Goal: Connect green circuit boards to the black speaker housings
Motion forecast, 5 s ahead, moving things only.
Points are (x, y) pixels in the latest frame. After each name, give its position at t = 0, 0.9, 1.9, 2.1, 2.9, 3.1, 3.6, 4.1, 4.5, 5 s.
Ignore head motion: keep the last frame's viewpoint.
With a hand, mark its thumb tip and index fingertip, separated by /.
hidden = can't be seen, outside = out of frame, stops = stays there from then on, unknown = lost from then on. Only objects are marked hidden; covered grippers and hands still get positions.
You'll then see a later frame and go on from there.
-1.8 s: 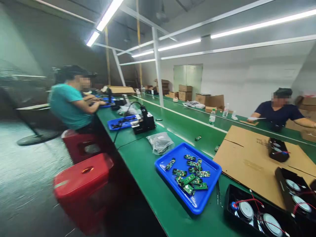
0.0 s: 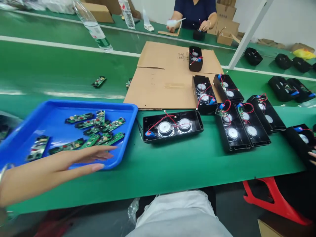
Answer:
green circuit board: hidden hidden hidden hidden (132, 131) (129, 132) (133, 122) (133, 121) (141, 123) (146, 128)
left hand: (99, 166)/(112, 153) (105, 79)/(104, 88) unknown

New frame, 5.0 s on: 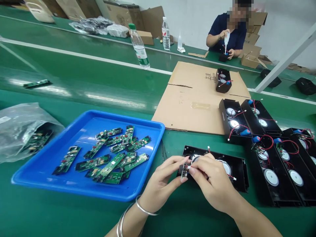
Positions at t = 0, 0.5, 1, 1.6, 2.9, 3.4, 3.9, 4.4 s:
green circuit board: (185, 169) (185, 173) (186, 171) (187, 170) (174, 161) (208, 177) (205, 170) (206, 171)
left hand: (187, 177)/(192, 162) (189, 180)/(193, 163) (189, 179)/(194, 163) (189, 179)/(194, 163) (176, 175)/(176, 159) (215, 183)/(214, 174) (210, 177)/(207, 171) (209, 178)/(209, 174)
right hand: (190, 167)/(193, 182) (193, 168)/(200, 184) (193, 169)/(202, 184) (193, 167)/(196, 182) (216, 156)/(206, 157) (229, 169)/(224, 171) (216, 174)/(211, 177) (215, 175)/(212, 180)

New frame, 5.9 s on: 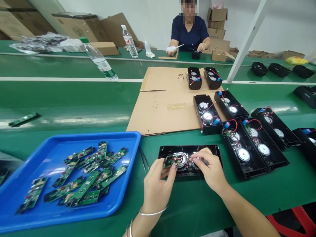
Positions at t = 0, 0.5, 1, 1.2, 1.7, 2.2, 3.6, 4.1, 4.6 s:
black speaker housing: (190, 161) (190, 161) (190, 161) (190, 161) (190, 161) (190, 163) (247, 97) (251, 97) (251, 97)
black speaker housing: (207, 114) (207, 114) (207, 114) (207, 114) (207, 114) (207, 114) hidden hidden (199, 169)
green circuit board: (172, 161) (176, 163) (178, 166) (179, 166) (180, 167) (180, 152) hidden (257, 89) (257, 89)
green circuit board: hidden hidden hidden hidden hidden hidden hidden (90, 148) (112, 153)
left hand: (175, 165)/(176, 162) (177, 165)/(178, 164) (178, 167)/(180, 166) (178, 168)/(182, 165) (180, 170)/(184, 168) (170, 163)/(168, 163) unknown
right hand: (193, 158)/(188, 160) (187, 169)/(182, 171) (188, 165)/(187, 173) (188, 166)/(187, 172) (186, 166)/(184, 161) (196, 183)/(191, 153) (236, 97)/(244, 95) unknown

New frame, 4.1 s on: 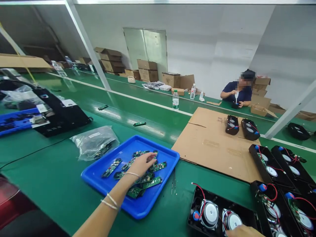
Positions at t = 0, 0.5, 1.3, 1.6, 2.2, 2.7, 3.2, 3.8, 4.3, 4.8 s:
green circuit board: (154, 157) (164, 167) (187, 190) (187, 193) (183, 193) (188, 190) (187, 190) (188, 210) (217, 223) (222, 221)

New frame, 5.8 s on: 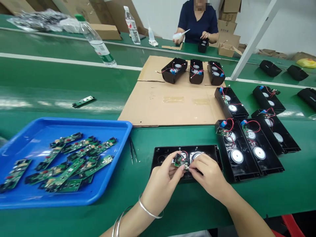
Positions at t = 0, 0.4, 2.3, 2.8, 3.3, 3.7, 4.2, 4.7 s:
right hand: (190, 166)/(189, 172) (191, 166)/(189, 172) (185, 173)/(187, 170) (190, 166)/(190, 161) (193, 159)/(186, 159) (192, 161)/(187, 161) (190, 162)/(186, 163) (191, 164)/(191, 170)

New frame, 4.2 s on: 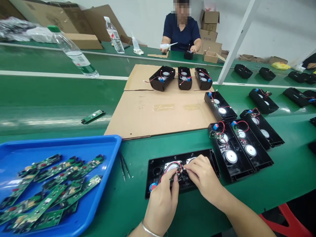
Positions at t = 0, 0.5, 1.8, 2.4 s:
left hand: (176, 178)/(178, 168) (180, 176)/(184, 166) (180, 179)/(181, 166) (101, 197)/(133, 181)
right hand: (187, 169)/(183, 171) (188, 171)/(189, 177) (193, 165)/(188, 162) (194, 184)/(184, 160)

